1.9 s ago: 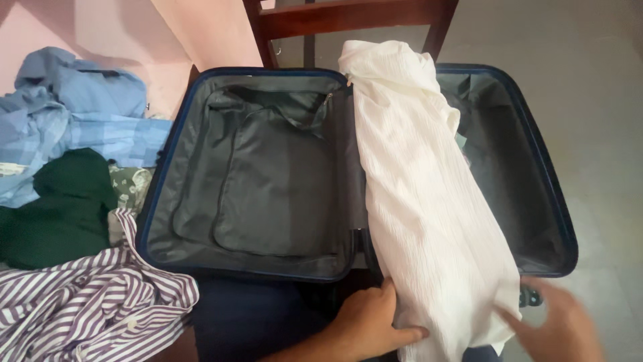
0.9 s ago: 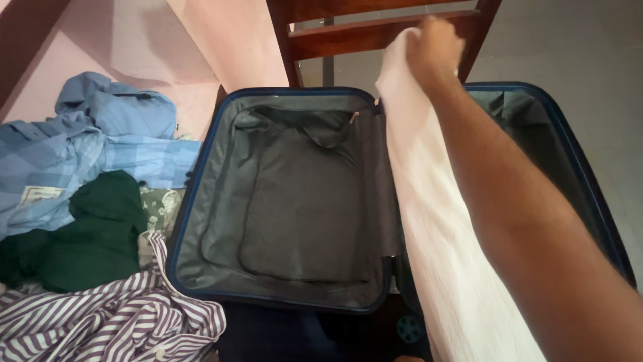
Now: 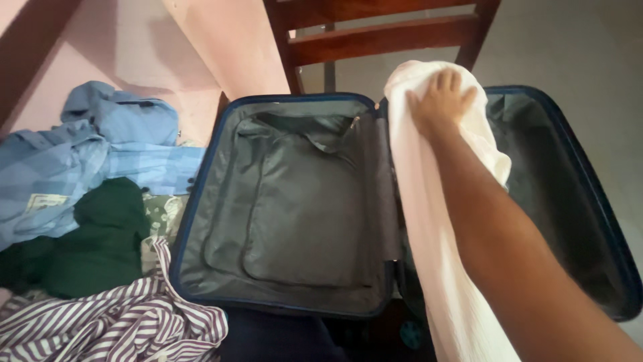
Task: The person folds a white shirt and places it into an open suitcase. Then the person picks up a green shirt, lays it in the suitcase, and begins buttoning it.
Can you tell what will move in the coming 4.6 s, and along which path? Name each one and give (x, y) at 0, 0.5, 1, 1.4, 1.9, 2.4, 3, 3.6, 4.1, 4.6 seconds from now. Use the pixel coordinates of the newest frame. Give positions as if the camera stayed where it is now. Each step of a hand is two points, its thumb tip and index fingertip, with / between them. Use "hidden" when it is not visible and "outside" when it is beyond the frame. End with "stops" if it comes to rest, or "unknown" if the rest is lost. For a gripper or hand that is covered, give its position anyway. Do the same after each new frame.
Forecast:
white shirt: (434, 216) (456, 220) (466, 227) (447, 219) (446, 209) (442, 193) (446, 200) (430, 191) (425, 188) (435, 185)
left hand: (438, 355)/(446, 341) (444, 357)/(462, 343) outside (476, 352)/(466, 327) (472, 330)/(462, 305) (464, 284)/(446, 238) (440, 312)/(451, 271) (404, 234)/(399, 232) (413, 234)/(402, 244) (413, 276)/(418, 225)
right hand: (408, 91)/(435, 67) (422, 103)/(437, 83) (630, 325)/(629, 324) outside (538, 358)/(542, 335) (511, 288)/(522, 269) (547, 278)/(531, 268) (469, 327)/(466, 242) (472, 296)/(454, 228) (477, 218)/(465, 201)

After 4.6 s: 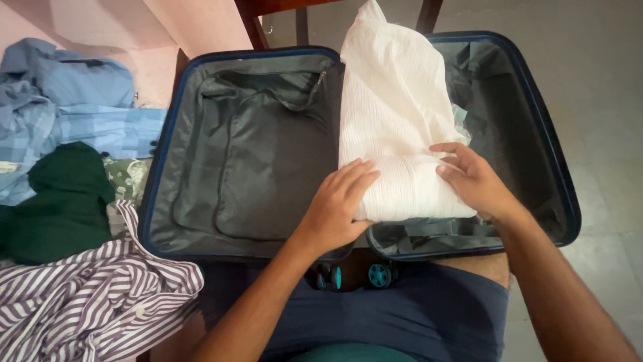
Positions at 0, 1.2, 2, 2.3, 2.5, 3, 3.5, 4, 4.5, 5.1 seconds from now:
white shirt: (399, 136) (392, 113) (406, 146) (383, 130) (380, 132) (409, 108) (441, 146) (459, 132) (495, 92) (475, 120)
left hand: (376, 221)/(379, 171) (377, 155)/(327, 121) (383, 154)/(374, 126) (375, 117)/(347, 98) (369, 114)/(343, 114) (402, 125)/(352, 96) (412, 142)/(415, 117) (453, 137)/(427, 126) (458, 144)/(427, 117) (436, 184)/(416, 146)
right hand: (439, 168)/(430, 153) (416, 170)/(410, 125) (421, 147)/(417, 121) (393, 169)/(389, 108) (388, 172)/(376, 105) (418, 108)/(424, 77) (461, 138)/(450, 111) (432, 212)/(477, 131) (502, 130)/(516, 90) (463, 113)/(497, 94)

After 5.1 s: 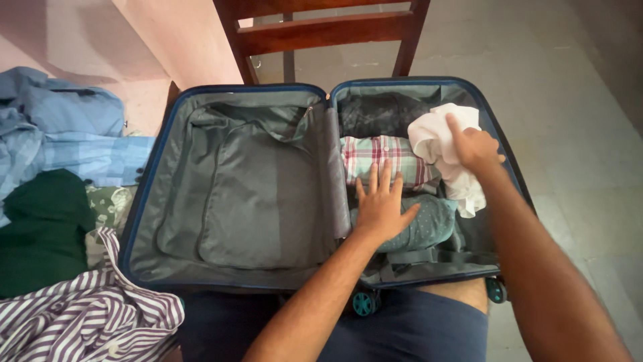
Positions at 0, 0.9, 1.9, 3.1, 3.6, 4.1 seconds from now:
white shirt: (450, 151) (455, 152) (463, 165) stops
dark green shirt: (45, 235) (45, 235) (45, 235) outside (29, 167) (160, 189)
light blue checked shirt: (48, 159) (48, 159) (48, 159) (48, 159) outside (43, 243)
left hand: (417, 209)/(397, 173) (414, 211)/(397, 178) (390, 185)/(381, 184) outside (24, 132)/outside (177, 198)/(164, 171)
right hand: (439, 144)/(468, 127) (444, 138)/(468, 114) (397, 214)/(400, 214) (371, 221)/(375, 224) (359, 219)/(361, 220) (166, 205)/(164, 183)

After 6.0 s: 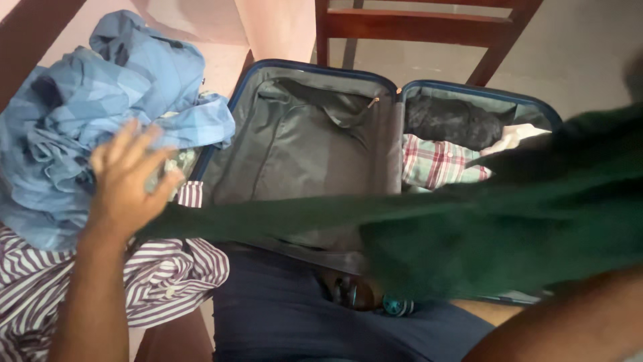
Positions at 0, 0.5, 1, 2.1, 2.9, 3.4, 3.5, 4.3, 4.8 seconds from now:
dark green shirt: (492, 221) (494, 226) (457, 184) (465, 172) (461, 118) (475, 112) (466, 113) (427, 169) (432, 170)
light blue checked shirt: (75, 141) (117, 126) stops
left hand: (179, 182)/(165, 152) (200, 213)/(205, 194) (374, 206)/(314, 144) (398, 187)/(409, 196) outside/(423, 17) outside/(334, 2) outside (314, 72)/(270, 47) (378, 176)/(371, 184)
right hand: outside outside (521, 189)/(534, 169) (530, 153)/(533, 141) (527, 183)/(556, 173) outside unknown

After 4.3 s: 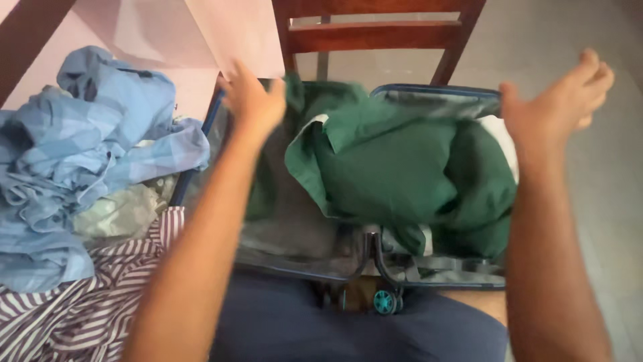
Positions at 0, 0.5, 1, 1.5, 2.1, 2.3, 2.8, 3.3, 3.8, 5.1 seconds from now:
dark green shirt: (402, 166) (408, 166) (428, 160) (415, 166) (408, 165) (394, 161) (417, 166) (421, 169) (430, 189) (418, 183)
left hand: (280, 81)/(233, 60) (356, 178)/(351, 185) (281, 76)/(278, 79) (320, 190)/(280, 150) (269, 140)/(268, 130) (211, 94)/(212, 91) (361, 221)/(349, 198) (333, 164)/(331, 167) (294, 149)/(284, 153) (397, 229)/(389, 224)
right hand: (511, 92)/(582, 58) (440, 227)/(492, 225) (601, 168)/(602, 171) (478, 202)/(511, 205) (475, 202)/(485, 193) (577, 207)/(604, 206) (500, 234)/(545, 231) (538, 237)/(546, 239) (545, 217)/(570, 221) (456, 239)/(451, 230)

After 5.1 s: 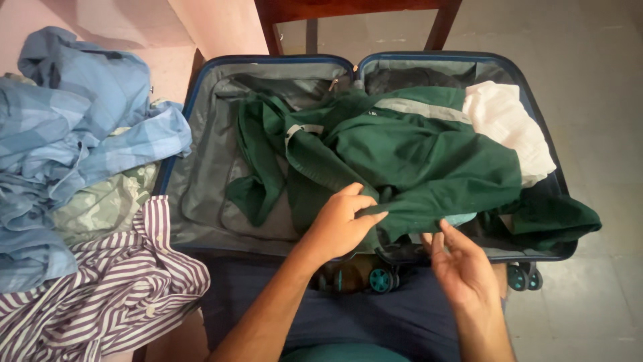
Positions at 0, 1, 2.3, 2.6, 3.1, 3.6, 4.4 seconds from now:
dark green shirt: (402, 166) (399, 164) (388, 155) (391, 154) (390, 153) stops
left hand: (382, 214)/(374, 210) (362, 192)/(363, 196) (346, 183)/(350, 177) (348, 184)/(348, 169) (338, 188)/(337, 169) (347, 204)/(343, 201) (363, 212)/(366, 199)
right hand: (445, 221)/(440, 212) (433, 225)/(428, 225) (383, 187)/(381, 188) (390, 189)/(388, 187) (401, 189)/(399, 191) (392, 202)/(393, 201) (380, 203)/(380, 208)

